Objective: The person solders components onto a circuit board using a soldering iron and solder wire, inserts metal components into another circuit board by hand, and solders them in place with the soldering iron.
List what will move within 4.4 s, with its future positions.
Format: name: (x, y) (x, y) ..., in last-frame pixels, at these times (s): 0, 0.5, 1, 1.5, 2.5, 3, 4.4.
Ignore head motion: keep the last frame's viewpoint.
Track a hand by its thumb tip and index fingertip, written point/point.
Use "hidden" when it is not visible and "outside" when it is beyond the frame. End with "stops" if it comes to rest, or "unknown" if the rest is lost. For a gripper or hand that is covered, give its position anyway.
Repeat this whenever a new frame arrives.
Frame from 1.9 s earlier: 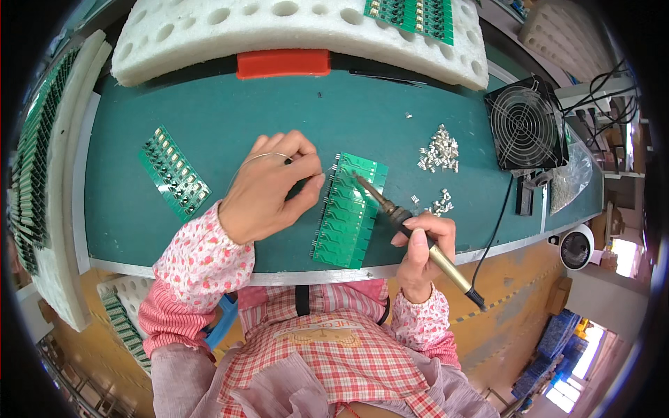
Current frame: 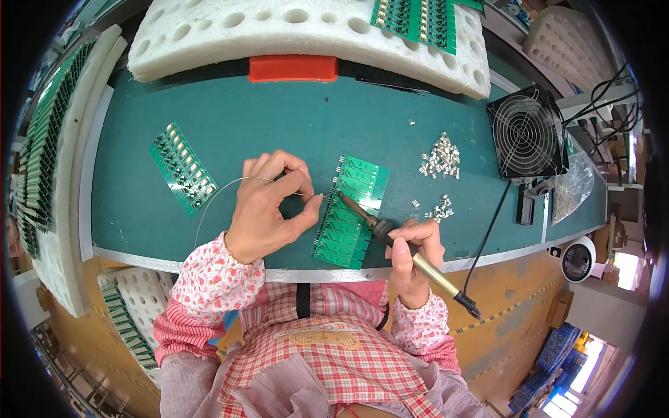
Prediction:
right hand: (392, 237)/(396, 234) (396, 239)/(399, 236) (392, 236)/(395, 233) (405, 242)/(407, 238) (395, 245)/(397, 241) (404, 242)/(404, 238) (395, 243)/(398, 238)

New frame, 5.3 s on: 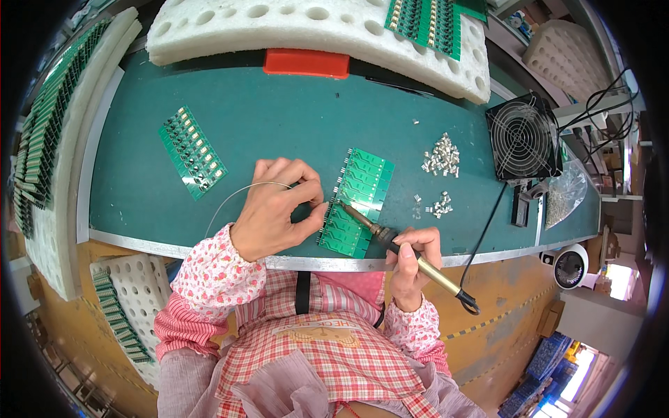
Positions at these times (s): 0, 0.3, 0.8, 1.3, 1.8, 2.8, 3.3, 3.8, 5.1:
right hand: (403, 243)/(402, 238) (402, 243)/(401, 239) (401, 243)/(400, 239) (403, 244)/(401, 240) (400, 243)/(399, 237) (406, 253)/(403, 247) (399, 250)/(398, 247) (401, 252)/(400, 248) (413, 252)/(409, 246)

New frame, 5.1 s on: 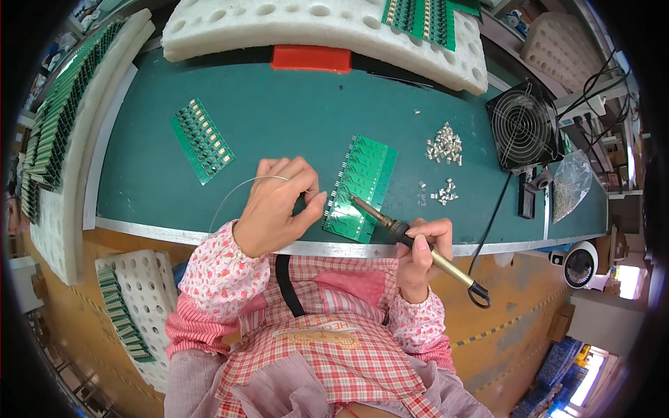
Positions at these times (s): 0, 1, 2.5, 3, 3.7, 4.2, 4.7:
soldering iron: (415, 242) (402, 255) (411, 252) (406, 257) stops
solder wire: (258, 178) (263, 183) (260, 198) (266, 199) stops
left hand: (315, 199)/(305, 200) (317, 209)/(307, 207) (315, 216)/(305, 214) (319, 217)/(315, 213) (318, 217)/(315, 213) stops
right hand: (419, 235)/(415, 232) (396, 251)/(399, 245) (414, 245)/(413, 242) (401, 251)/(402, 247) (400, 252)/(399, 247) stops

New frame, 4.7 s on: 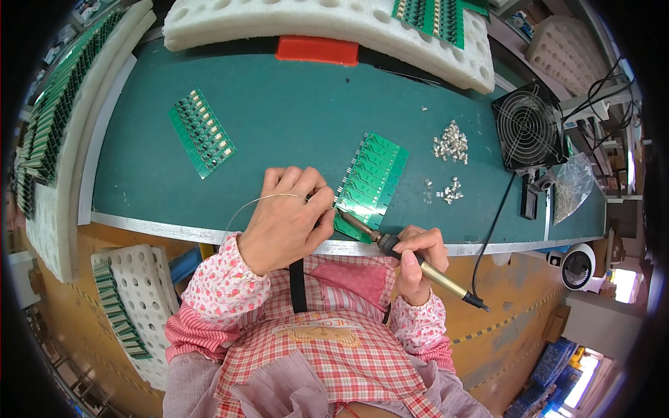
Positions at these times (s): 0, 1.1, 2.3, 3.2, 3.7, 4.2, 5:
soldering iron: (409, 257) (414, 266) (400, 272) (403, 269) (398, 272) (446, 244) (461, 218)
solder wire: (270, 195) (245, 200) (253, 203) (255, 203) (255, 203) (249, 201) hidden
green circuit board panel with pins: (369, 187) (369, 187) (369, 187) (369, 187) (369, 187) (369, 187) (354, 142)
left hand: (324, 212)/(324, 206) (303, 226)/(287, 233) (312, 227)/(298, 232) (314, 226)/(301, 229) (315, 223)/(301, 228) (302, 212)/(287, 222) (335, 151)/(329, 147)
right hand: (401, 251)/(404, 246) (416, 259)/(405, 257) (392, 267)/(385, 266) (396, 266)/(387, 265) (388, 267)/(382, 267) (456, 235)/(438, 235) (460, 207)/(448, 200)

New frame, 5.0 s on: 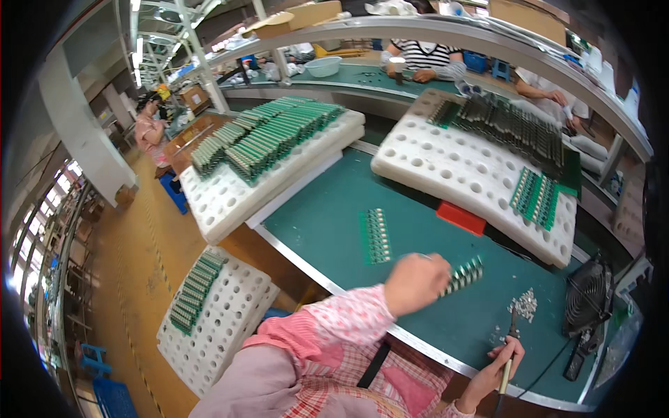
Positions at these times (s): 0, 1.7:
soldering iron: (510, 353) (486, 336)
green circuit board panel with pins: (458, 277) (433, 269)
left hand: (445, 279)/(442, 276) (416, 267)/(423, 268)
right hand: (512, 343)/(506, 339) (478, 327)/(482, 321)

